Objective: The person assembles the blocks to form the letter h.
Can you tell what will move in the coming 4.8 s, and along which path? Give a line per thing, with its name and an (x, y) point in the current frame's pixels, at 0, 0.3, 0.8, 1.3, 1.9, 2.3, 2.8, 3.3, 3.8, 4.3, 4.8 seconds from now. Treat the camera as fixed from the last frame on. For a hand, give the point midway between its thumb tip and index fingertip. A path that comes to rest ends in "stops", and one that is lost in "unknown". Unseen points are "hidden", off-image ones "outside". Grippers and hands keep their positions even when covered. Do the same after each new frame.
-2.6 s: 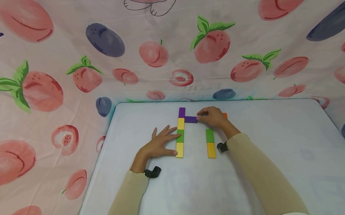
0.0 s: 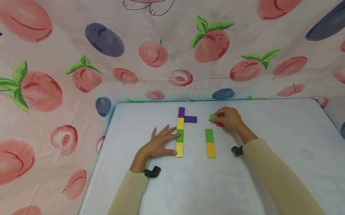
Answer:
small green square block: (213, 118) (213, 118) (212, 118) (208, 118) (204, 120) (203, 120) stops
right hand: (214, 117) (214, 118) (212, 116) (208, 116) (205, 118) stops

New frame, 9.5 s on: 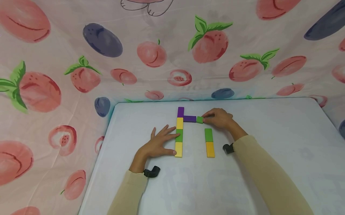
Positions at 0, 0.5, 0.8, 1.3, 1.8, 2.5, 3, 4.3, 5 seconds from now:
small red square block: hidden hidden hidden hidden (219, 125) (219, 123) (219, 123) (216, 125) (209, 122)
right hand: (204, 118) (204, 118) (204, 118) (203, 118) (208, 114) (219, 118) (220, 122) (215, 122) (210, 120)

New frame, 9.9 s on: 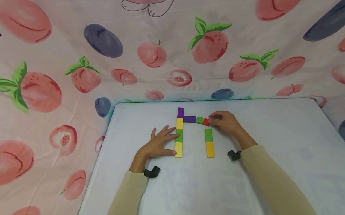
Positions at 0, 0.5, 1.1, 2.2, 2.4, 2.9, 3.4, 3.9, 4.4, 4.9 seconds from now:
small orange square block: hidden hidden (222, 115) (220, 118) (218, 118) (214, 122) (210, 124) (209, 126) stops
right hand: (210, 119) (220, 111) (223, 114) (221, 117) (219, 117) (216, 120) (212, 122) (210, 124) (210, 128) (210, 128)

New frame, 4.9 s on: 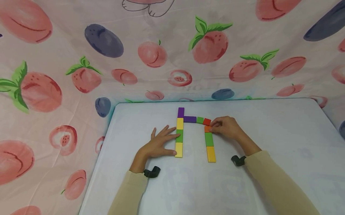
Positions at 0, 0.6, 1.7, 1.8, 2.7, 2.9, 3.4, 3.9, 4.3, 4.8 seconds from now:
right hand: (211, 128) (211, 128) (209, 140) (210, 140) (212, 140) (212, 140) (211, 138) (212, 138) (212, 135) (212, 135)

